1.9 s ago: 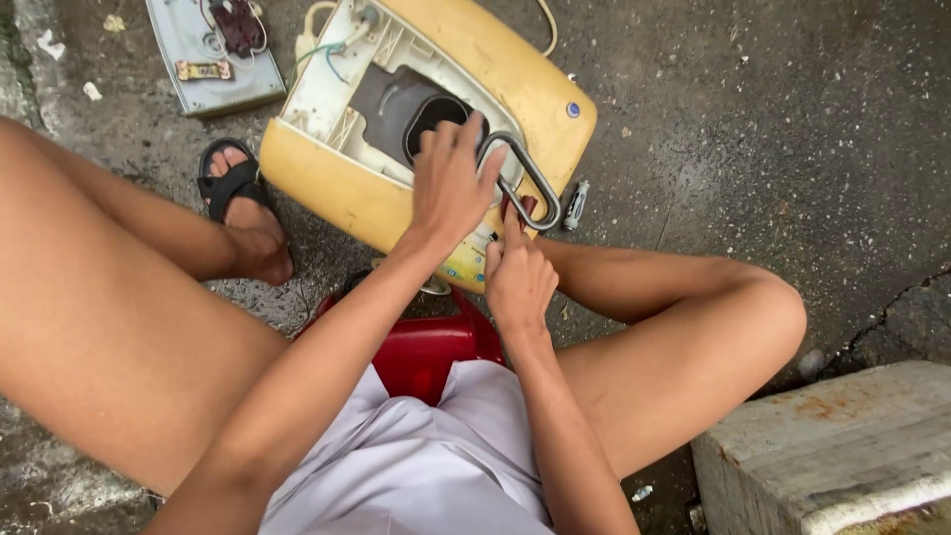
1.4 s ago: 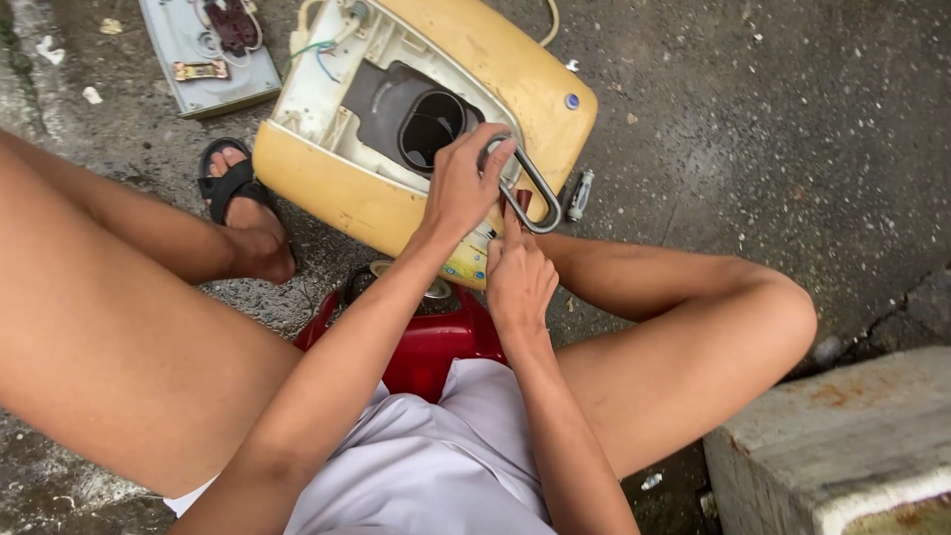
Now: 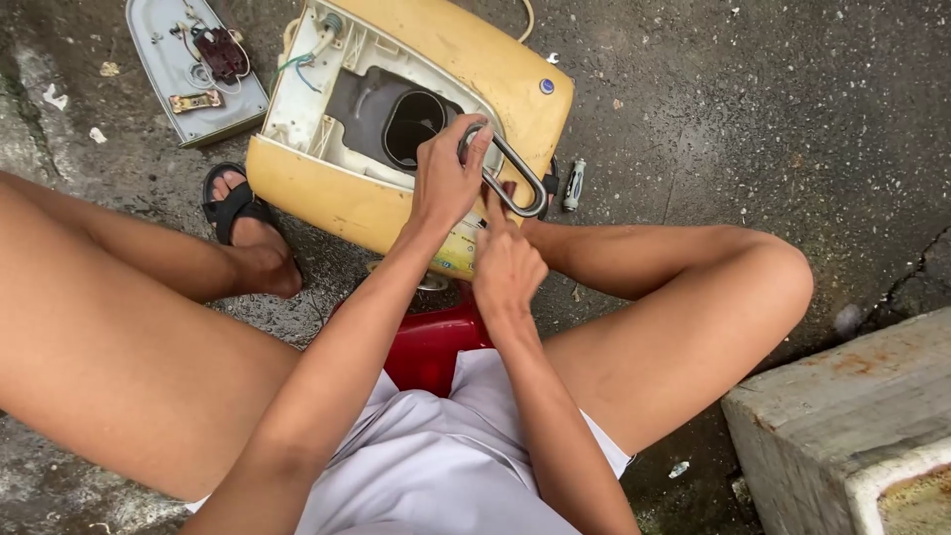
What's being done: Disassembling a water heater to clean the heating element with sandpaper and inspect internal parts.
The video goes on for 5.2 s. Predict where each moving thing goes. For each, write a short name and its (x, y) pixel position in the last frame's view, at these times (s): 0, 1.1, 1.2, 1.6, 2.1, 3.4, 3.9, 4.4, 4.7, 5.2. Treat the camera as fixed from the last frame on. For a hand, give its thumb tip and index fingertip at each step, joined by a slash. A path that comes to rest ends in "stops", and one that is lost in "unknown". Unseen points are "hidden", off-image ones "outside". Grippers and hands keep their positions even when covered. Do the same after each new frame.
folded reddish-brown sandpaper: (507, 193) (500, 187) (501, 190) (521, 211) (528, 193) (515, 200) (514, 196) (522, 202) stops
right hand: (484, 231)/(497, 189) (473, 226)/(476, 210) (484, 230)/(488, 197) (510, 245)/(511, 212) (519, 217)/(525, 177) (499, 232)/(502, 204) (496, 227)/(499, 202) (497, 231)/(505, 199) (486, 238)/(506, 192) (496, 241)/(512, 195)

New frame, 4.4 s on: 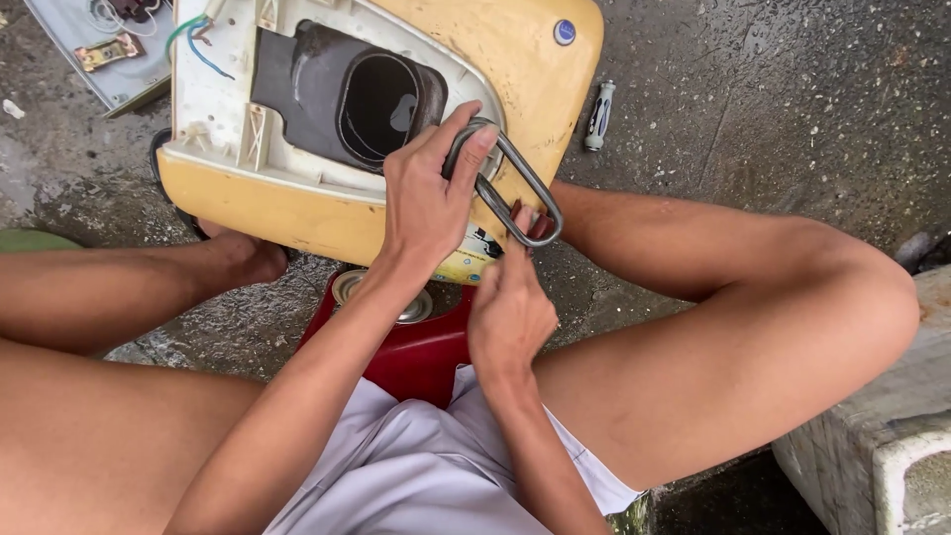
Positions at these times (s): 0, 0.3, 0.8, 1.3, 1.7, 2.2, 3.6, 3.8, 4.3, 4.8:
metal heating element with oval flange: (496, 190) (491, 190) (499, 190) (501, 193) (481, 199) (442, 194) (452, 172) (445, 164) (443, 171) (441, 176)
folded reddish-brown sandpaper: (533, 223) (521, 222) (529, 226) (526, 229) (501, 221) (498, 243) (504, 229) (504, 220) (504, 180) (494, 238)
left hand: (488, 134)/(482, 108) (487, 135)/(477, 105) (496, 134)/(488, 106) (496, 136)/(494, 108) (481, 136)/(475, 113) (436, 108)/(436, 95) (452, 95)/(452, 98) (444, 92)/(451, 102) (447, 96)/(445, 93) (445, 99)/(441, 93)
right hand: (501, 266)/(511, 218) (488, 266)/(512, 206) (501, 270)/(520, 212) (504, 267)/(517, 209) (489, 266)/(485, 218) (497, 284)/(482, 250) (498, 266)/(487, 214) (504, 257)/(485, 209) (516, 226)/(482, 176) (501, 278)/(481, 224)

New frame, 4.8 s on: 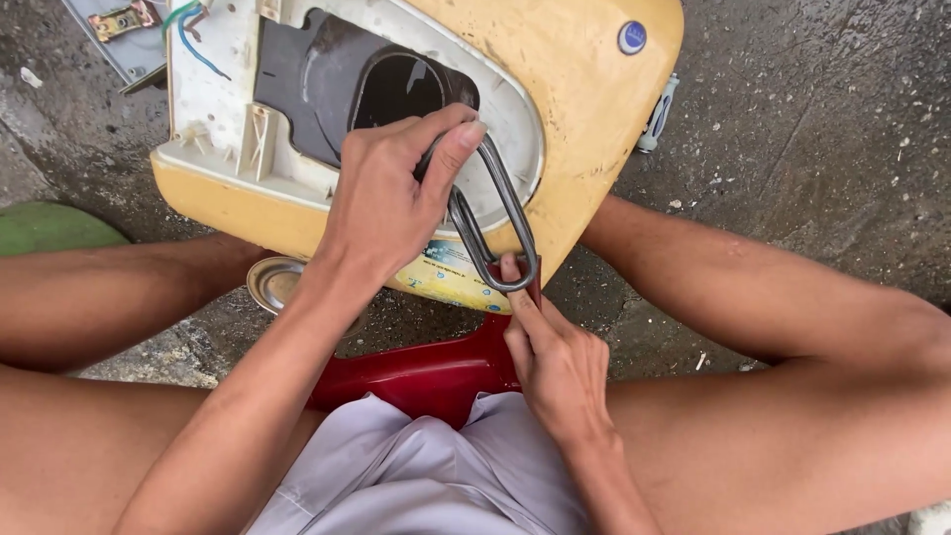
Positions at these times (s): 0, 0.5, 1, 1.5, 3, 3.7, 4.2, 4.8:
folded reddish-brown sandpaper: (523, 275) (512, 262) (523, 265) (521, 271) (591, 287) (562, 271) (546, 232) (506, 138)
left hand: (478, 132)/(475, 110) (473, 137)/(476, 122) (471, 142)/(477, 125) (473, 142)/(471, 119) (473, 145)/(465, 122) (483, 148)/(473, 141) (460, 139)/(460, 128) (463, 147)/(457, 133)
right hand: (527, 319)/(510, 261) (488, 308)/(494, 241) (513, 308)/(506, 247) (503, 313)/(506, 249) (549, 315)/(588, 259) (530, 302)/(553, 248) (536, 269)/(519, 214) (515, 187)/(481, 174)

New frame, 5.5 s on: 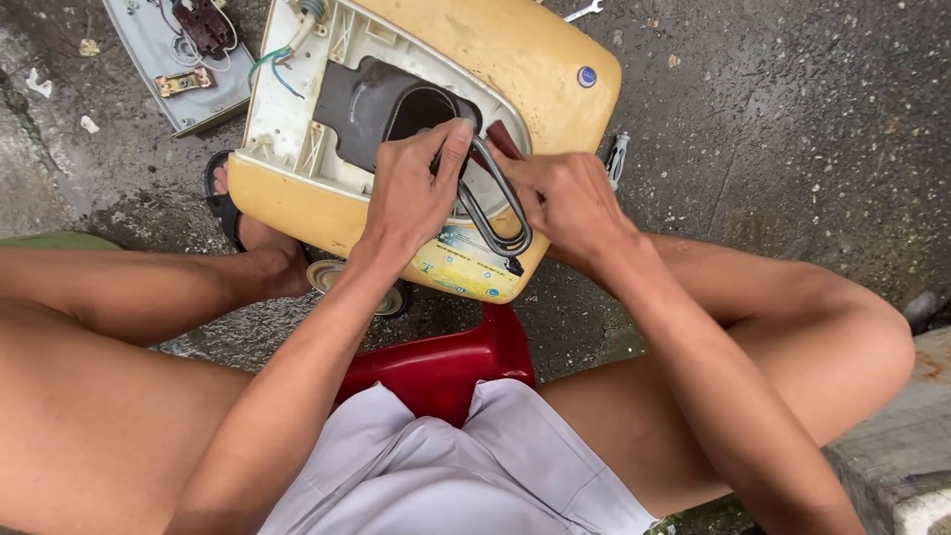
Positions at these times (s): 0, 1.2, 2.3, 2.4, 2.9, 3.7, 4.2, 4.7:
metal heating element with oval flange: (475, 199) (433, 238) (406, 292) (412, 292) (425, 295) (301, 267) (318, 249) (348, 247)
folded reddish-brown sandpaper: (502, 143) (643, 214) (482, 300) (476, 301) (468, 238) (487, 227) (519, 207) (526, 205)
left hand: (464, 127)/(473, 128) (407, 154)/(444, 158) (403, 203)/(450, 185) (418, 211)/(445, 200) (483, 265)/(484, 244) (487, 255)/(482, 235) (489, 234)/(472, 180) (480, 233)/(488, 188)
right hand: (519, 181)/(485, 161) (617, 238)/(612, 193) (512, 313)/(491, 251) (496, 311)/(471, 253) (474, 279)/(440, 226) (492, 258)/(501, 163) (525, 226)/(533, 167) (526, 203)/(526, 157)

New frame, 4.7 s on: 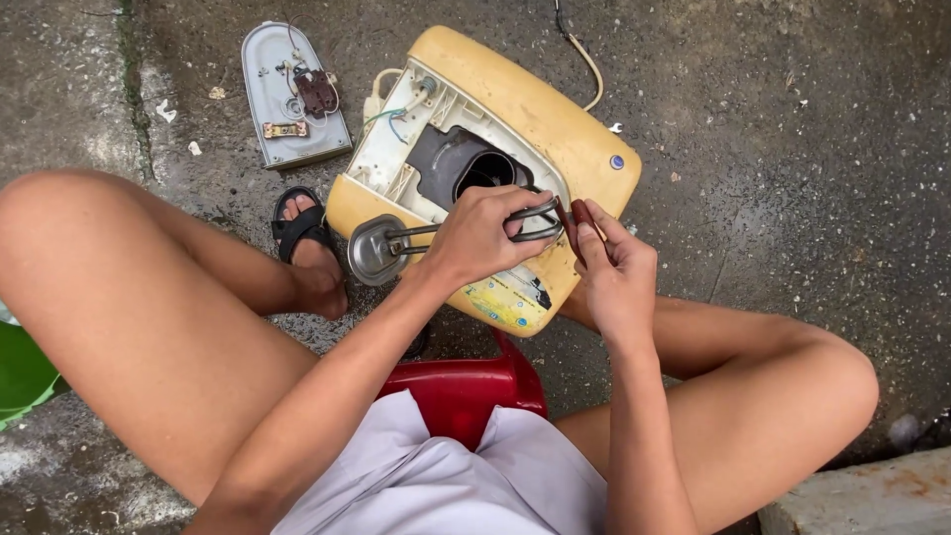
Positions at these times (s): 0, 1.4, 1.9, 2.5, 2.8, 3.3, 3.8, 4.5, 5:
metal heating element with oval flange: (437, 238) (478, 225) (453, 239) (456, 228) (493, 250) (481, 256) (493, 260) (471, 253) (446, 252)
folded reddish-brown sandpaper: (578, 224) (557, 190) (535, 172) (535, 168) (446, 226) (455, 234) (463, 243) (541, 254) (554, 254)
left hand: (540, 241)/(552, 207) (481, 254)/(488, 169) (412, 250)/(353, 222) (385, 226)/(386, 214) (411, 239)/(409, 211) (433, 262)/(430, 223) (442, 292)/(440, 244) (422, 291)/(425, 237) (409, 297)/(418, 231)
right hand: (579, 221)/(581, 191) (553, 198)/(565, 167) (529, 190)/(544, 157) (539, 195)/(547, 157) (443, 250)/(440, 211) (491, 255)/(503, 224) (465, 264)/(476, 226) (544, 270)/(549, 239) (560, 265)/(551, 239)

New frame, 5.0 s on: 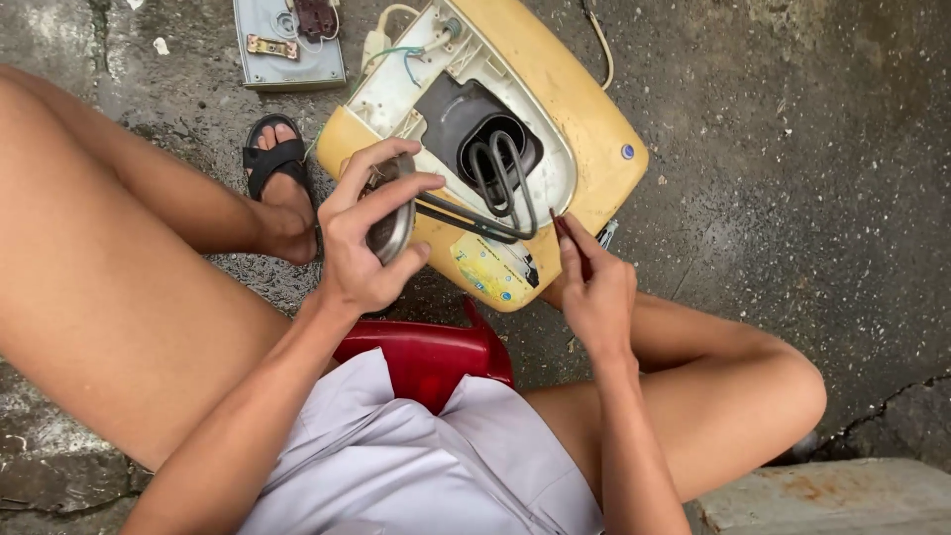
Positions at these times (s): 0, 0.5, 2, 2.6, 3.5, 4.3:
metal heating element with oval flange: (470, 208) (447, 184) (398, 170) (393, 160) (454, 125) (496, 102)
left hand: (422, 250)/(445, 180) (414, 255)/(493, 234) (392, 248)/(342, 179) (372, 222)/(334, 168) (492, 126)/(475, 90) (533, 125)/(497, 134)
right hand: (567, 244)/(562, 217) (481, 209)/(474, 182) (462, 192)/(450, 172) (462, 175)/(455, 148) (436, 195)/(426, 199) (470, 183)/(465, 182)

